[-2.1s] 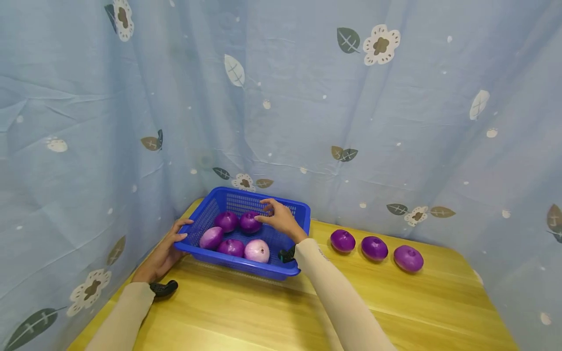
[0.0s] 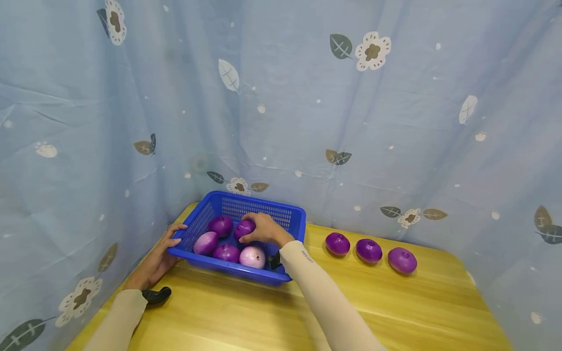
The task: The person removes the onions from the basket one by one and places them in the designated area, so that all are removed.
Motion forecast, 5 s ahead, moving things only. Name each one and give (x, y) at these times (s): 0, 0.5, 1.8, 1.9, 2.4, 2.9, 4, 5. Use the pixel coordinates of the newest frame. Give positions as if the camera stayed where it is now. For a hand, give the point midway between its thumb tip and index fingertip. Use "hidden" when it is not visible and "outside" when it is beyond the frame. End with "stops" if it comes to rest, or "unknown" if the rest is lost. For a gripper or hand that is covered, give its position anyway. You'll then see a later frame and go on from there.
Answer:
dark purple onion: (245, 229) (249, 219) (288, 214) (290, 215) (303, 217) (313, 225) (335, 258) (341, 269)
right hand: (238, 231) (241, 218) (282, 212) (285, 213) (299, 215) (309, 224) (333, 256) (339, 266)

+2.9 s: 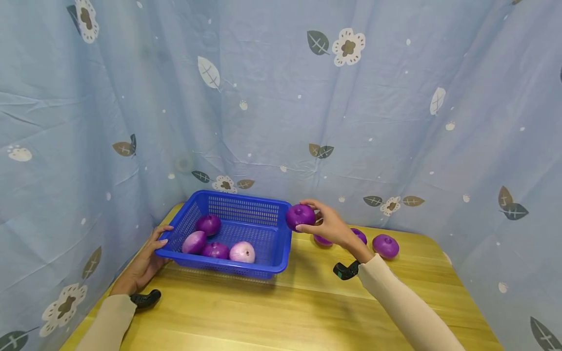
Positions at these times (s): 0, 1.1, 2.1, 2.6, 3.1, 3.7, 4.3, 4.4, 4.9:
dark purple onion: (299, 217) (322, 247) (328, 258) (327, 259) stops
right hand: (296, 217) (320, 246) (326, 256) (326, 258) (328, 254) (319, 224) (280, 212) (274, 212) (250, 214)

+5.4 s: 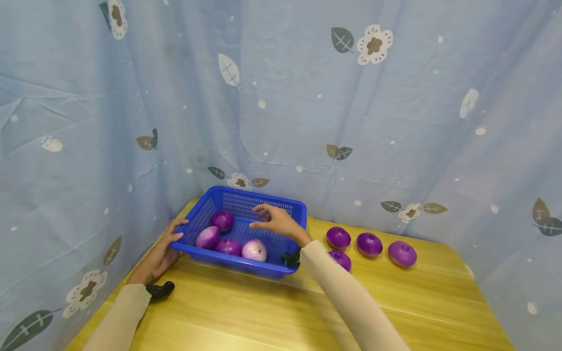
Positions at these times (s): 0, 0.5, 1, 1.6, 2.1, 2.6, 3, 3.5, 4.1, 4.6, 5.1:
purple onion with pale underside: (254, 252) (254, 252) (253, 251) (252, 240) (253, 235) (254, 238) (256, 234) (266, 221) (284, 214) (306, 220) (332, 226)
right hand: (248, 220) (245, 235) (244, 246) (247, 237) (250, 233) (247, 239) (250, 233) (260, 219) (279, 212) (302, 217) (328, 223)

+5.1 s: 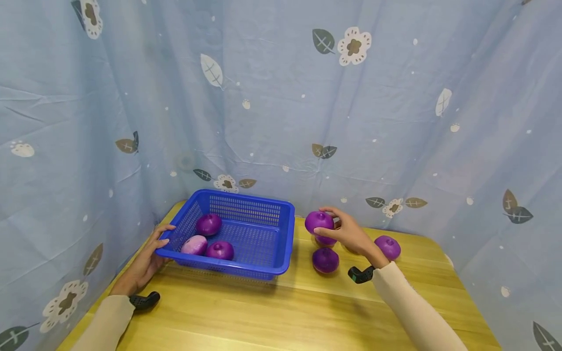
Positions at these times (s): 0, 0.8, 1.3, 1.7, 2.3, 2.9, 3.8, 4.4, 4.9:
purple onion with pale underside: (319, 223) (342, 239) (353, 252) (358, 260) (359, 265) (360, 269) stops
right hand: (315, 221) (339, 236) (351, 249) (356, 256) (357, 261) (359, 260) (342, 227) (300, 211) (269, 214)

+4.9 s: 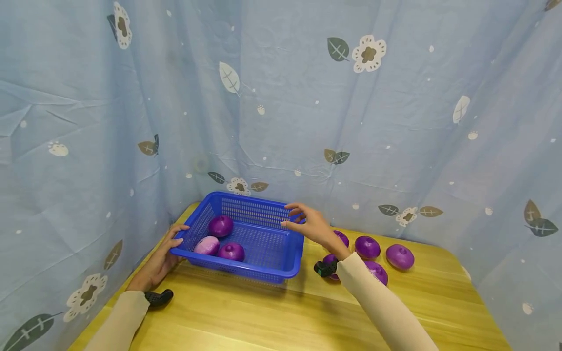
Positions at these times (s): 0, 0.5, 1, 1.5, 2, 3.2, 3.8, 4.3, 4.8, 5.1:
glossy purple onion: (231, 253) (231, 253) (231, 253) (231, 253) (229, 252) (235, 252) (242, 237) (258, 228) (277, 226) (287, 226)
right hand: (281, 217) (252, 219) (237, 225) (232, 240) (226, 251) (228, 255) (236, 237) (254, 228) (272, 226) (284, 226)

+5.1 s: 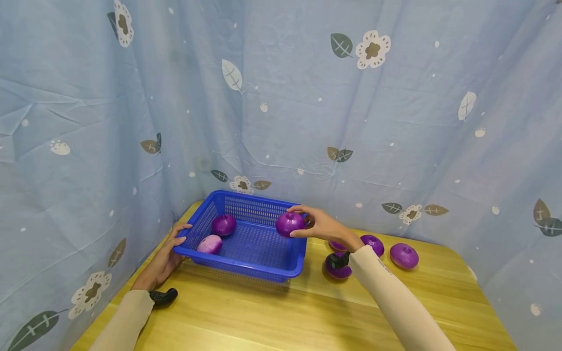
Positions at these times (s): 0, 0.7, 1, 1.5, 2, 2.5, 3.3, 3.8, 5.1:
glossy purple onion: (290, 224) (324, 228) (338, 234) (364, 242) (385, 253) (405, 265) (415, 280) (412, 283) (410, 284)
right hand: (287, 224) (323, 227) (338, 233) (364, 241) (387, 251) (407, 262) (414, 276) (413, 280) (401, 248)

